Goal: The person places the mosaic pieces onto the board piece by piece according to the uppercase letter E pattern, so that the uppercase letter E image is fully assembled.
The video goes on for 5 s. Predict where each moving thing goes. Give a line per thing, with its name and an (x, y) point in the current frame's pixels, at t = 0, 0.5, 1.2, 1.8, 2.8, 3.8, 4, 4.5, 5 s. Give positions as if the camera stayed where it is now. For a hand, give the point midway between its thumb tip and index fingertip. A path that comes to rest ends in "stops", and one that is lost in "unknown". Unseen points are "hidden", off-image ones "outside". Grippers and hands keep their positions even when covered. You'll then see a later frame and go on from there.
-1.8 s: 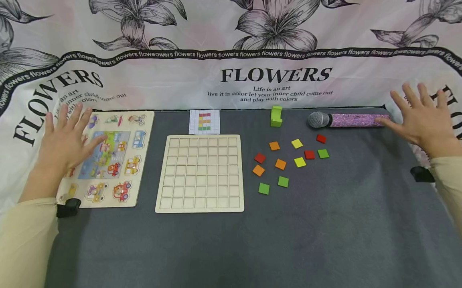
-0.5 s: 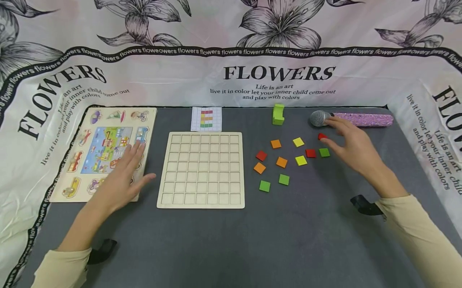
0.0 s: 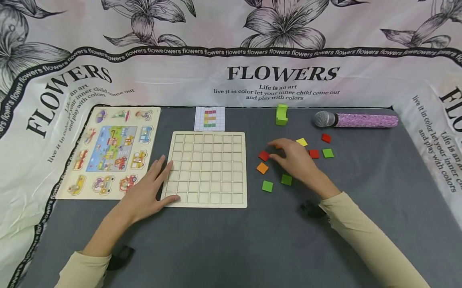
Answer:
red square tile: (263, 156) (265, 155) (231, 147) (198, 146) stops
red square tile: (326, 138) (326, 138) (326, 138) (326, 138) (326, 138) (325, 139) (325, 141) (287, 137) (232, 141)
right hand: (273, 151) (263, 155) (232, 144) (198, 143) (247, 137) (325, 136) (326, 136) (287, 132) (233, 137)

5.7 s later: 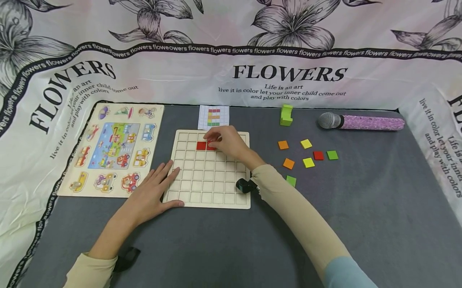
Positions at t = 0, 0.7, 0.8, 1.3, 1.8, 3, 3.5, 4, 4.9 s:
red square tile: (318, 155) (318, 155) (318, 155) (318, 155) (319, 153) (264, 147) (231, 147) (221, 148) (221, 147)
right hand: (210, 142) (219, 142) (228, 142) (304, 143) (317, 154) (261, 143) (228, 144) (219, 142) (249, 143)

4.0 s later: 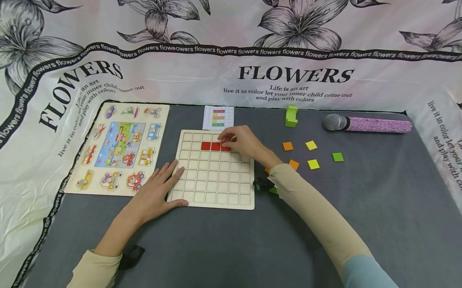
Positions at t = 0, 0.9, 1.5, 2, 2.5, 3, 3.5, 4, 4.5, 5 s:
yellow square tile: (311, 146) (311, 146) (311, 145) (309, 149) (269, 149) (227, 157) (205, 154) stops
right hand: (224, 143) (254, 144) (309, 146) (307, 144) (268, 146) (226, 152) (205, 152) (204, 153) (210, 151) (271, 139)

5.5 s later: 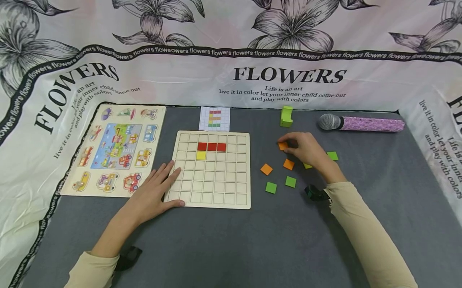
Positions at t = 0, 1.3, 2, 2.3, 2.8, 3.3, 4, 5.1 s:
orange square tile: (283, 146) (222, 154) (201, 163) stops
orange square tile: (266, 169) (266, 169) (266, 169) (266, 169) (266, 169) (266, 169) (265, 169) (214, 161)
right hand: (284, 146) (226, 150) (203, 160) (202, 162) (203, 162) (249, 158) (266, 168) (216, 156)

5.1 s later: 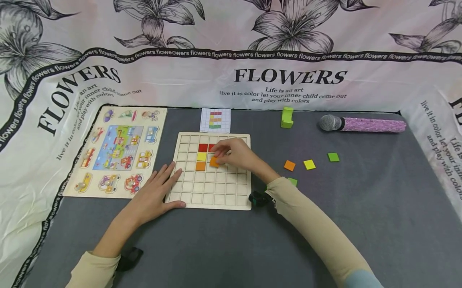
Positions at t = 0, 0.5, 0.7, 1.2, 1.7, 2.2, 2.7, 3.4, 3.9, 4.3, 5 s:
orange square tile: (289, 166) (289, 166) (289, 166) (289, 166) (289, 165) (286, 167) (283, 168) (228, 166) (221, 167) stops
right hand: (217, 157) (213, 162) (212, 163) (228, 161) (288, 165) (289, 163) (283, 163) (228, 161) (221, 164) (222, 164) (302, 162)

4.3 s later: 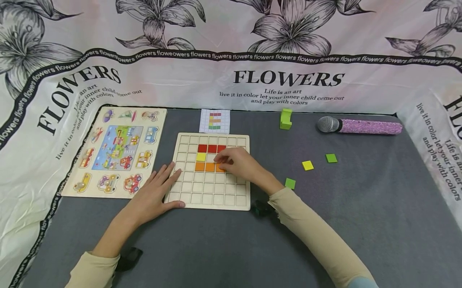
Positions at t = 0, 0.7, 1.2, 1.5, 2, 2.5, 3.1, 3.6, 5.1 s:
yellow square tile: (308, 166) (308, 166) (307, 164) (288, 167) (241, 165) (206, 169) (198, 177) stops
right hand: (222, 164) (301, 163) (306, 164) (289, 162) (242, 160) (208, 165) (199, 174) (202, 174) (327, 157)

